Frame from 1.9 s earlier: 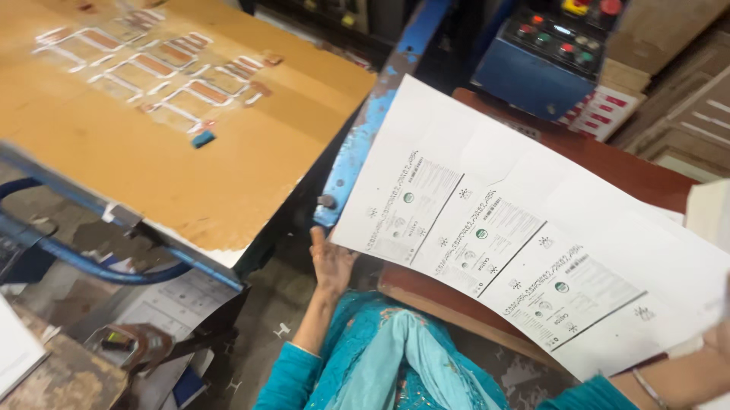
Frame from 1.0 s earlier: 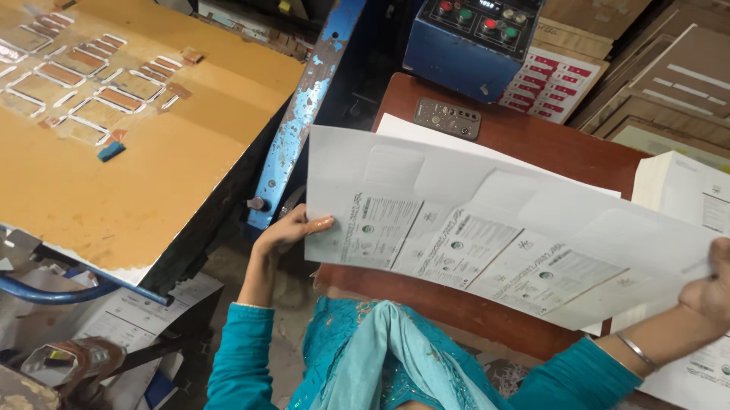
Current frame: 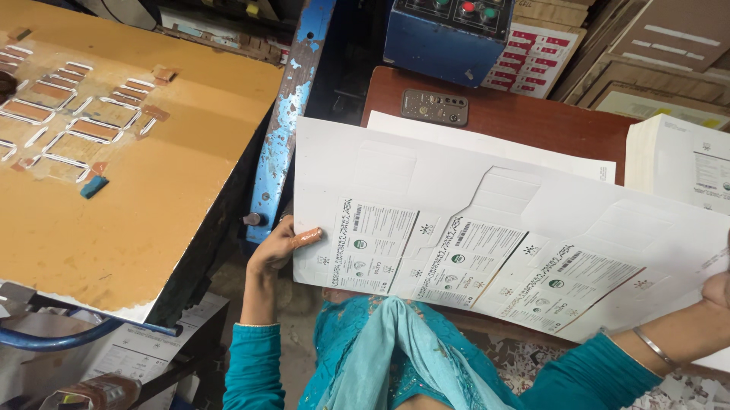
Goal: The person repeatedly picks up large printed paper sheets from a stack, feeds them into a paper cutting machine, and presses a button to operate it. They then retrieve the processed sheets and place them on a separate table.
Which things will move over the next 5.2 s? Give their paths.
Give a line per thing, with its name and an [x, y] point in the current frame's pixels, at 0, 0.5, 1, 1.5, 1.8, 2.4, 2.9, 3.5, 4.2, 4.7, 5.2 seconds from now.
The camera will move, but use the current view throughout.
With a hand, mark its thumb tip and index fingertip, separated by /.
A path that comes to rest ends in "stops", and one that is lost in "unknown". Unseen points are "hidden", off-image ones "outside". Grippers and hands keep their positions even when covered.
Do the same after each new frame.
printed die-cut paper sheet: [502, 231] [500, 231] [499, 228] [477, 225] [442, 232] [481, 206] [477, 206] [475, 199] [486, 205] stops
left hand: [319, 236]/[324, 229] [316, 232]/[323, 227] [318, 229]/[324, 229] [316, 227]/[321, 227] [321, 245]/[319, 236] [369, 199]/[351, 177] [364, 246]/[338, 192] [355, 242]/[359, 200] [381, 222]/[351, 182] [376, 187]/[347, 172] [376, 187]/[348, 173]
right hand: [720, 242]/[719, 238] [720, 244]/[720, 240] [718, 235]/[722, 227] [643, 242]/[664, 220] [562, 269]/[571, 258] [608, 256]/[618, 248] [603, 228]/[630, 211] [585, 163]/[602, 156] [491, 179]/[503, 160] stops

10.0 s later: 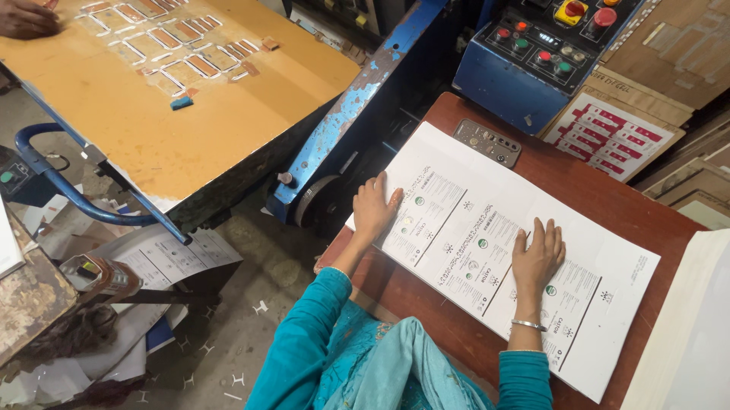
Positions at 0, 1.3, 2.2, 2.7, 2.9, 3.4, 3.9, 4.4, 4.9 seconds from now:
left hand: [402, 191]/[382, 171] [404, 192]/[379, 175] [405, 191]/[380, 174] [406, 191]/[381, 175] [406, 192]/[381, 175] [437, 189]/[416, 158] [451, 180]/[430, 153] stops
right hand: [520, 230]/[536, 219] [524, 233]/[537, 222] [526, 233]/[538, 220] [527, 235]/[538, 221] [526, 235]/[538, 221] [479, 221]/[509, 205] [461, 189]/[486, 176] [470, 176]/[493, 156] [469, 176]/[490, 159]

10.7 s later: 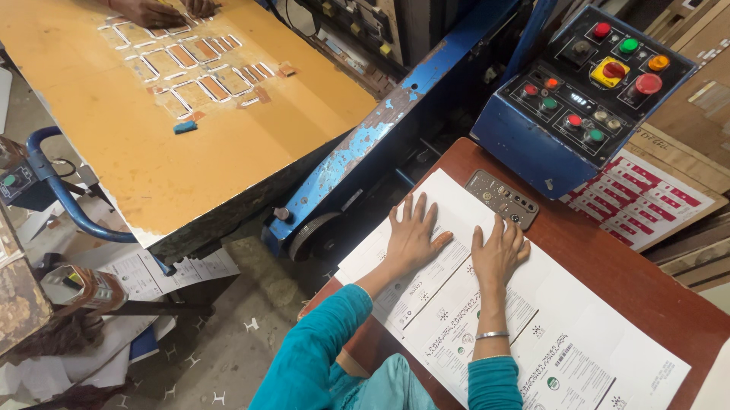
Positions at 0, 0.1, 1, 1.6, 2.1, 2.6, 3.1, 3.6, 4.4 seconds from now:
printed die-cut paper sheet: [510, 320] [510, 320] [510, 320] [510, 320] [501, 330] [518, 336] [542, 345] [529, 337] [502, 334]
left hand: [451, 236]/[433, 204] [451, 236]/[433, 204] [449, 236]/[432, 205] [434, 223]/[400, 196] [430, 221]/[407, 199] [421, 213]/[397, 192] [421, 203]/[400, 193] [429, 215]/[422, 192] [425, 225]/[429, 218]
right hand: [477, 230]/[498, 217] [478, 230]/[498, 217] [474, 227]/[502, 213] [539, 318]/[601, 331] [656, 396]/outside outside outside outside [538, 305]/[580, 290]

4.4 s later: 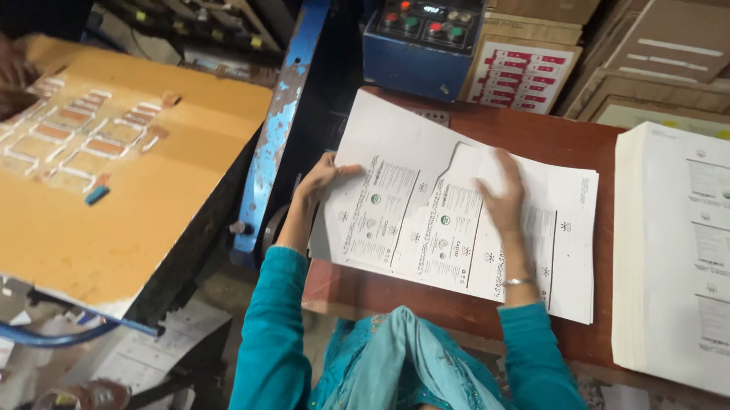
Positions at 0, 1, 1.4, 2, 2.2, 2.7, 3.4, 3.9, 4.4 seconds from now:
printed die-cut paper sheet: [456, 211] [461, 218] [455, 222] [457, 224] [460, 225] [460, 224] [459, 228] [459, 224] [470, 232]
left hand: [361, 167]/[362, 162] [330, 164]/[365, 170] [337, 191]/[361, 192] [332, 187]/[359, 190] [328, 178]/[360, 184] [350, 184]/[351, 183] [346, 223]/[339, 193] [347, 222]/[342, 190] [327, 243]/[335, 215]
right hand: [474, 180]/[495, 151] [375, 211]/[400, 146] [366, 212]/[392, 157] [368, 208]/[387, 172] [369, 209]/[389, 173] [386, 213]/[388, 193] [398, 200]/[408, 180] [553, 287]/[596, 285] [603, 316]/[625, 312]

